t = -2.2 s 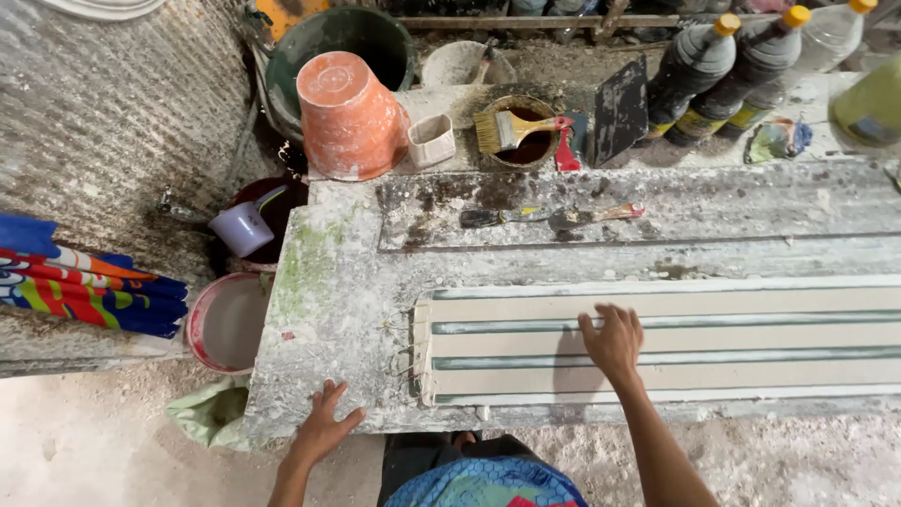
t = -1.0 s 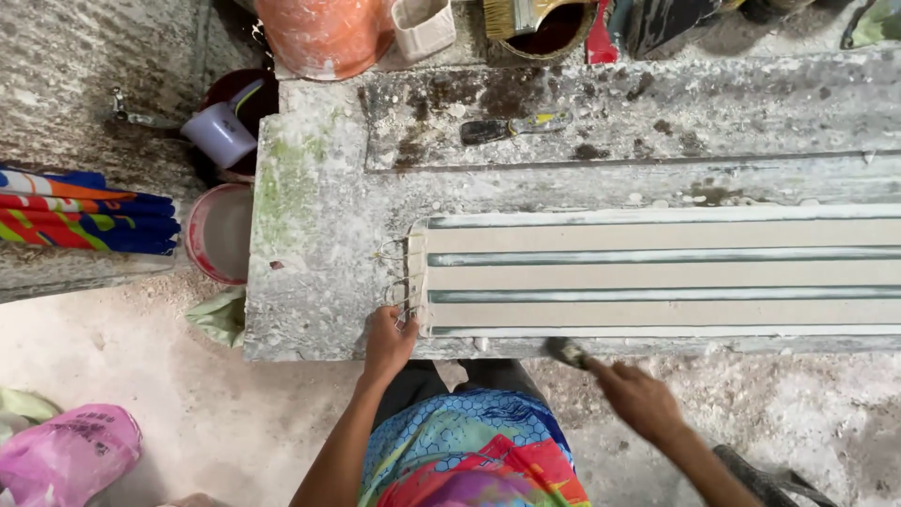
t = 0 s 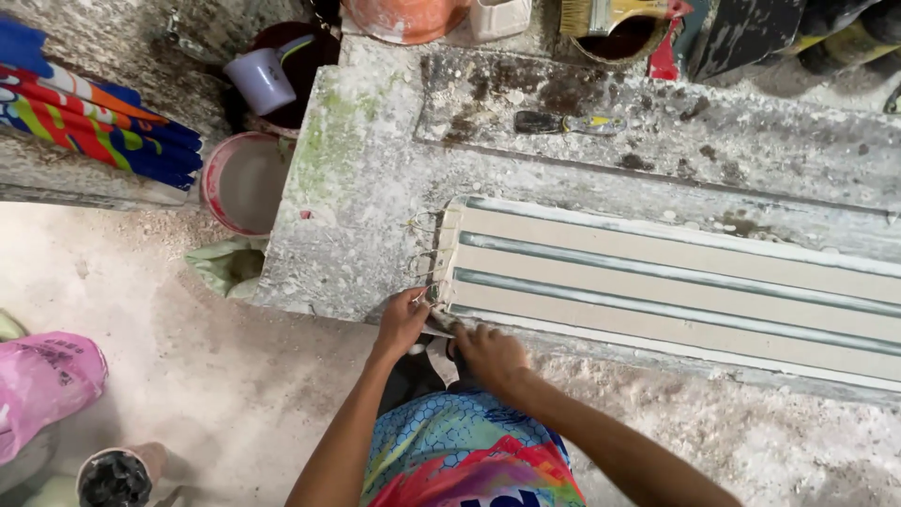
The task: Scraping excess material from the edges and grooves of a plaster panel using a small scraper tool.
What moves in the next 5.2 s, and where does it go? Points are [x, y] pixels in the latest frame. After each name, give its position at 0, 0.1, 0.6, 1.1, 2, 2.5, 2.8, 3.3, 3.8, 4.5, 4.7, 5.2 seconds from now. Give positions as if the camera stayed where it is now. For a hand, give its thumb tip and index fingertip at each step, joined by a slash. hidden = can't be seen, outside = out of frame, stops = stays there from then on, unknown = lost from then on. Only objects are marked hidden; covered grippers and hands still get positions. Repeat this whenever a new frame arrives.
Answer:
small scraper with a red-tipped wooden handle: [453, 327] [461, 333] [447, 330] [587, 359] [464, 338] [429, 313] [420, 316] [414, 316] [405, 315] [424, 313] [424, 298] [426, 299]
left hand: [426, 303]/[423, 288] [422, 303]/[420, 288] [427, 298]/[421, 305] [425, 294]/[416, 301] [453, 290]/[442, 295] [463, 275]/[444, 280] [454, 285]/[449, 284] [450, 282]/[457, 278] [458, 284]/[457, 279] [425, 284]/[418, 288] [424, 275]/[420, 279] [426, 270]/[419, 273]
right hand: [482, 358]/[469, 327] [494, 365]/[476, 335] [449, 348]/[449, 326] [602, 381]/[606, 363] [472, 362]/[476, 342] [427, 344]/[436, 310] [411, 337]/[427, 315] [404, 347]/[420, 315] [391, 342]/[412, 315] [409, 337]/[429, 316] [417, 320]/[430, 298] [412, 327]/[430, 299]

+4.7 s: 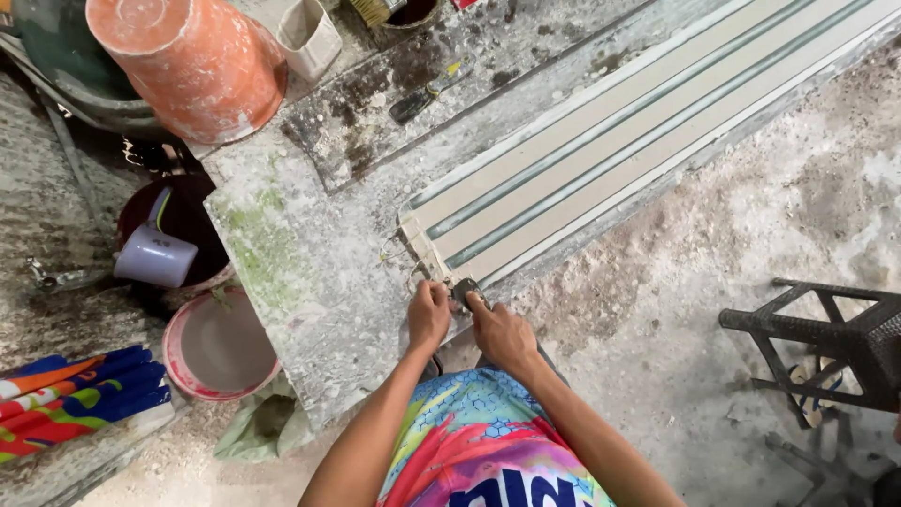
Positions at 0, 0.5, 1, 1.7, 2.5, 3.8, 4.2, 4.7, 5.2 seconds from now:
left hand: [444, 287]/[442, 293] [442, 281]/[438, 288] [451, 291]/[448, 297] [447, 285]/[450, 288] [457, 292]/[456, 295] [482, 336]/[479, 330] [446, 278]/[427, 270] [443, 272]/[436, 279] [449, 263]/[446, 266]

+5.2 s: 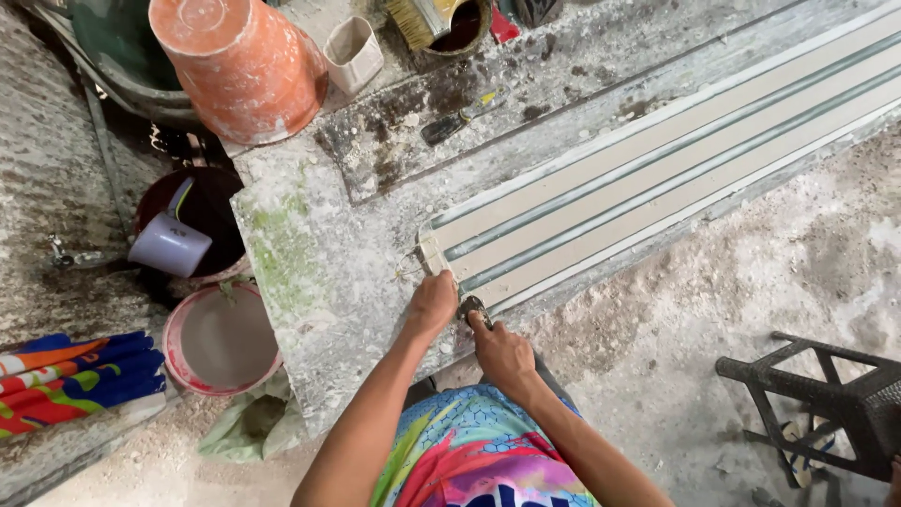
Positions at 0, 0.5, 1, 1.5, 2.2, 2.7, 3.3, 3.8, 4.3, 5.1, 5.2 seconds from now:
small scraper with a red-tipped wooden handle: [476, 313] [472, 303] [477, 287] [460, 306] [456, 305] [466, 297] [467, 289] [483, 278] [462, 285] [465, 279] [463, 268]
left hand: [451, 282]/[448, 285] [443, 277]/[437, 286] [458, 274]/[450, 287] [486, 257]/[475, 266] [494, 265]/[474, 272] [445, 293]/[442, 298] [449, 288]/[446, 294] [470, 304]/[469, 307] [478, 329]/[470, 324] [481, 334]/[468, 331] [479, 338]/[467, 333]
right hand: [477, 337]/[473, 312] [470, 329]/[474, 302] [475, 309]/[477, 287] [461, 330]/[461, 303] [464, 327]/[460, 297] [470, 313]/[465, 294] [467, 314]/[468, 286] [484, 293]/[487, 270] [466, 310]/[462, 289] [462, 301]/[464, 281] [463, 294]/[464, 271]

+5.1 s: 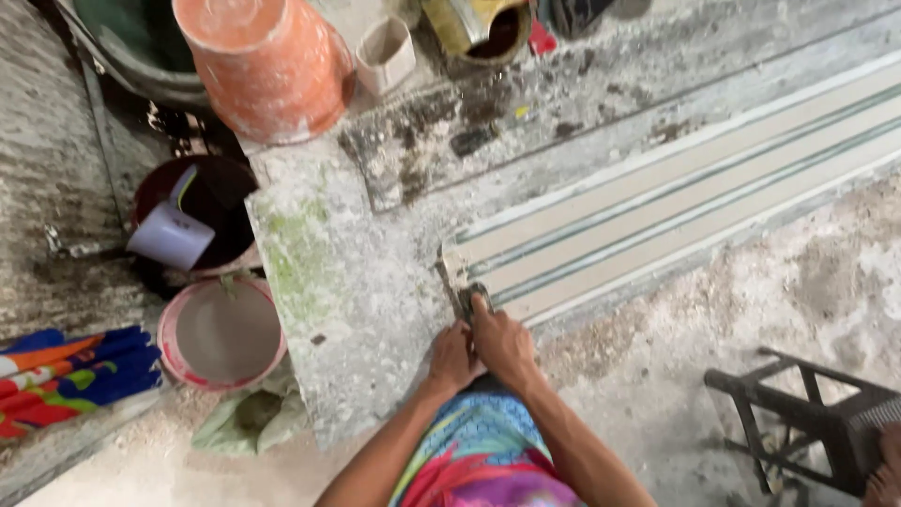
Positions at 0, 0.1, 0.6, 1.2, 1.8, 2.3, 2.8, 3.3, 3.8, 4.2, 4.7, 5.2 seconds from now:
small scraper with a red-tipped wooden handle: [477, 299] [476, 287] [478, 305] [476, 284] [458, 276] [481, 279] [467, 275] [464, 261] [457, 264] [449, 270] [450, 265] [449, 275]
left hand: [486, 352]/[474, 347] [483, 354]/[471, 348] [447, 272]/[432, 265] [478, 234]/[470, 252] [485, 237]/[475, 251] [435, 274]/[420, 285] [441, 285]/[434, 261] [447, 260]/[437, 257] [476, 312]/[467, 297] [475, 340]/[473, 320] [482, 342]/[475, 345] [485, 349]/[483, 329]
right hand: [474, 322]/[477, 300] [475, 314]/[477, 289] [476, 328]/[472, 297] [475, 307]/[474, 281] [457, 298]/[457, 273] [479, 298]/[477, 282] [468, 301]/[464, 279] [462, 285]/[461, 261] [459, 282]/[459, 259] [448, 293]/[447, 274] [446, 285]/[451, 270] [445, 294]/[451, 272]

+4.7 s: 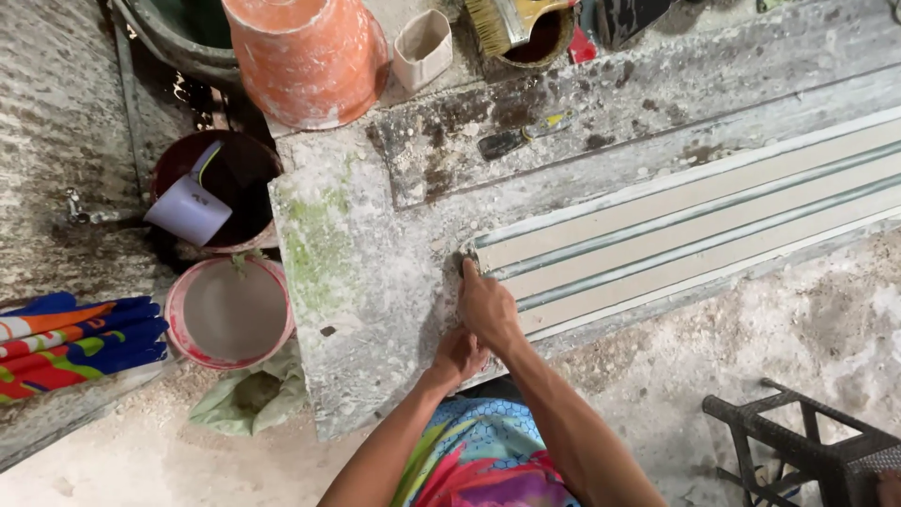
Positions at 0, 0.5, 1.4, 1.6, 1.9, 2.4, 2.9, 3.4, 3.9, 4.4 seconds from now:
small scraper with a red-tipped wooden handle: [469, 262] [466, 272] [499, 257] [500, 284] [474, 281] [479, 280] [476, 274] [478, 275] [498, 291] [536, 344]
left hand: [490, 342]/[483, 344] [493, 350]/[492, 329] [490, 338]/[482, 311] [470, 261]/[462, 280] [505, 242]/[495, 253] [515, 236]/[508, 241] [514, 239]/[494, 249] [513, 245]/[494, 250] [516, 246]/[498, 244] [492, 338]/[468, 313]
right hand: [463, 282]/[469, 267] [461, 291]/[469, 269] [494, 283]/[492, 263] [506, 301]/[507, 279] [471, 304]/[475, 280] [474, 297]/[486, 274] [470, 298]/[482, 273] [471, 295]/[481, 273] [489, 306]/[499, 282] [540, 365]/[540, 343]

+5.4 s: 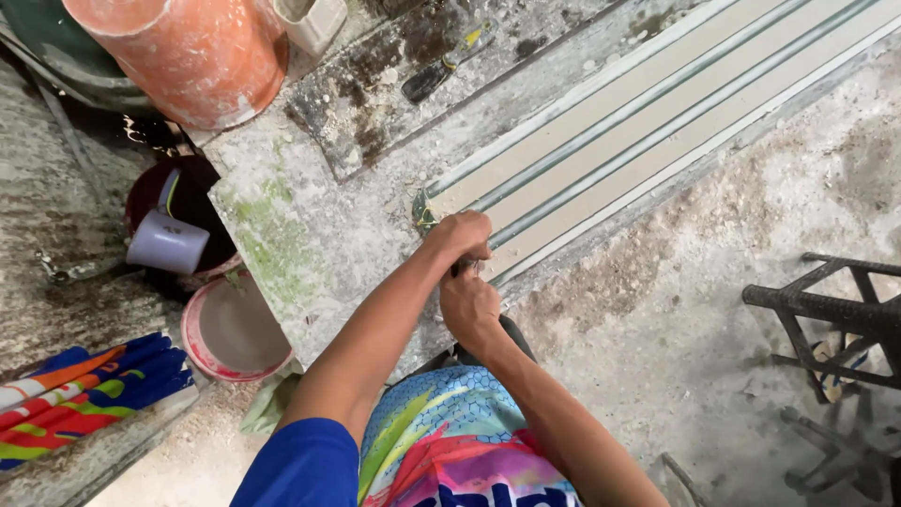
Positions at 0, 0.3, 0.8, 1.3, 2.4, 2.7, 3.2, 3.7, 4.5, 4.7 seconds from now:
small scraper with a red-tipped wooden handle: [463, 269] [461, 275] [451, 277] [441, 306] [519, 325] [547, 292] [520, 329] [578, 264] [630, 274] [624, 253]
left hand: [486, 257]/[473, 247] [486, 256]/[471, 250] [493, 257]/[488, 243] [500, 259]/[479, 248] [429, 284]/[412, 238] [456, 303]/[448, 279] [500, 315]/[497, 301] [527, 277]/[491, 258] [469, 283]/[458, 284] [437, 287]/[427, 284]
right hand: [453, 291]/[455, 268] [455, 300]/[452, 272] [445, 296]/[446, 279] [440, 331]/[436, 312] [528, 345]/[514, 321] [558, 298]/[524, 293] [522, 350]/[513, 340] [584, 270]/[577, 270] [624, 255]/[615, 237] [629, 235]/[625, 221]

